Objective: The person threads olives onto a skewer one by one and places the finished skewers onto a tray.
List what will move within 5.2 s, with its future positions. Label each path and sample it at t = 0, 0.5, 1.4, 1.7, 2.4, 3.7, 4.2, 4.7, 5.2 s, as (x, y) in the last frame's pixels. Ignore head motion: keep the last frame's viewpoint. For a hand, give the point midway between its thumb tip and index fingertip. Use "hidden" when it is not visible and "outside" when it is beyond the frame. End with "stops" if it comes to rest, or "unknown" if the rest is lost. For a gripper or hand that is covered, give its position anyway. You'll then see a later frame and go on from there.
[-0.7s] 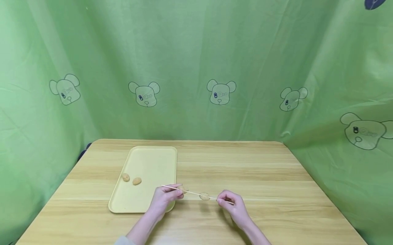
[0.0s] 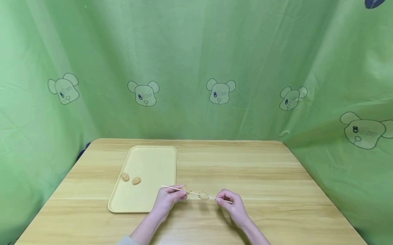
wooden skewer with olives: (196, 194) (195, 194) (201, 192) (207, 190) stops
orange-brown olive: (184, 190) (187, 191) (194, 191) (201, 189) (203, 190) (202, 191) stops
yellow-brown olive: (136, 180) (136, 180) (136, 180) (136, 180) (136, 180) (143, 180) (153, 179) (161, 181) (162, 182)
left hand: (195, 188) (197, 190) (194, 189) (179, 182) (148, 173) (155, 176) (166, 175) (171, 178) (172, 178)
right hand: (226, 199) (225, 199) (229, 198) (236, 197) stops

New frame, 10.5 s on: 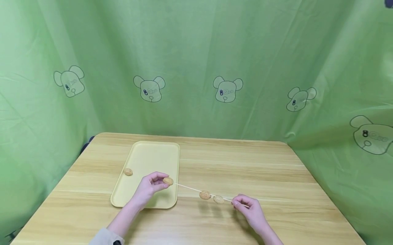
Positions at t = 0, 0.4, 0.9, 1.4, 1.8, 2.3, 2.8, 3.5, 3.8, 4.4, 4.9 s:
wooden skewer with olives: (211, 195) (212, 194) (215, 195) (214, 195) (213, 195) (212, 196) (211, 196) (208, 195) (206, 194) (204, 194) (203, 192)
orange-brown olive: (205, 195) (206, 193) (210, 195) (208, 195) (207, 195) (206, 196) (204, 196) (201, 195) (200, 194) (198, 194) (197, 192)
yellow-brown olive: (168, 181) (169, 180) (170, 181) (170, 181) (171, 182) (173, 184) (174, 185) (173, 186) (174, 185) stops
left hand: (179, 180) (179, 179) (180, 180) (180, 179) (181, 182) (183, 184) (184, 185) stops
right hand: (242, 201) (243, 201) (247, 202) (245, 202) (244, 203) (243, 203) (241, 202) (238, 201) (237, 200) (235, 200) (234, 198)

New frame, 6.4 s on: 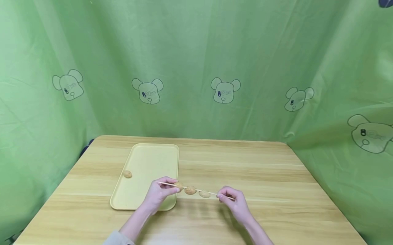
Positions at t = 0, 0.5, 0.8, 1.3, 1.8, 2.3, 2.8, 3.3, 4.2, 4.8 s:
wooden skewer with olives: (196, 190) (197, 193) (201, 190) (209, 191) (213, 188) stops
orange-brown olive: (190, 191) (191, 193) (195, 190) (203, 192) (207, 188) stops
yellow-brown olive: (179, 186) (182, 189) (184, 187) (192, 188) (196, 184) stops
yellow-brown olive: (127, 174) (127, 174) (127, 174) (127, 174) (127, 174) (127, 174) (127, 174) (128, 174) (142, 171) (159, 175)
left hand: (189, 186) (191, 188) (188, 184) (165, 175) (146, 166) (139, 167) (141, 169) (142, 171) (157, 169) (174, 174)
right hand: (228, 195) (228, 198) (231, 196) (239, 197) (242, 194) (243, 193) stops

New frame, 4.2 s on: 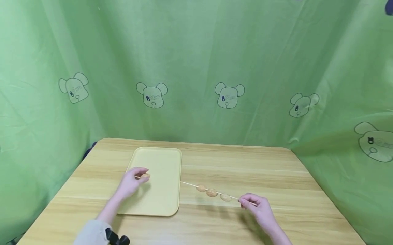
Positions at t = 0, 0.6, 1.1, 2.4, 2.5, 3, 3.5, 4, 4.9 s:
wooden skewer with olives: (218, 193) (218, 193) (216, 194) (215, 196) (214, 196) (212, 197) (210, 196) stops
orange-brown olive: (212, 193) (211, 192) (210, 193) (208, 196) (208, 196) (207, 197) (205, 196) (203, 196) (201, 197)
yellow-brown olive: (201, 189) (200, 188) (199, 189) (197, 192) (198, 192) (196, 193) (193, 192) (192, 192) (190, 193)
yellow-brown olive: (145, 176) (163, 180) (169, 184) (171, 184) (172, 184) (174, 187) (176, 188) stops
left hand: (159, 173) (177, 178) (184, 184) (185, 184) (185, 184) (188, 187) (190, 188) stops
right hand: (249, 200) (250, 200) (248, 200) (246, 203) (246, 203) (244, 203) (243, 202) (241, 201) (238, 203)

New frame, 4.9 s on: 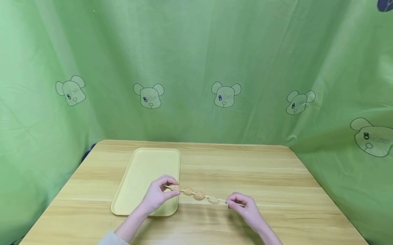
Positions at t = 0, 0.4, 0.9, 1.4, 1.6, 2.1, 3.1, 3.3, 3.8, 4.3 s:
wooden skewer with olives: (205, 196) (199, 196) (185, 196) (172, 191) (172, 182) (166, 173) (154, 178) stops
orange-brown olive: (199, 196) (193, 196) (181, 194) (167, 187) (167, 176) (164, 166) (154, 172) stops
yellow-brown olive: (188, 192) (183, 191) (172, 188) (160, 178) (163, 167) (162, 158) (155, 166) stops
yellow-brown olive: (175, 189) (171, 188) (161, 182) (152, 170) (157, 159) (159, 150) (155, 160) stops
left hand: (189, 187) (184, 186) (174, 178) (157, 166) (149, 168) (132, 186) (131, 198) stops
right hand: (236, 201) (230, 201) (216, 207) (197, 209) (192, 202) (179, 189) (161, 190) (160, 190) (157, 191) (160, 188)

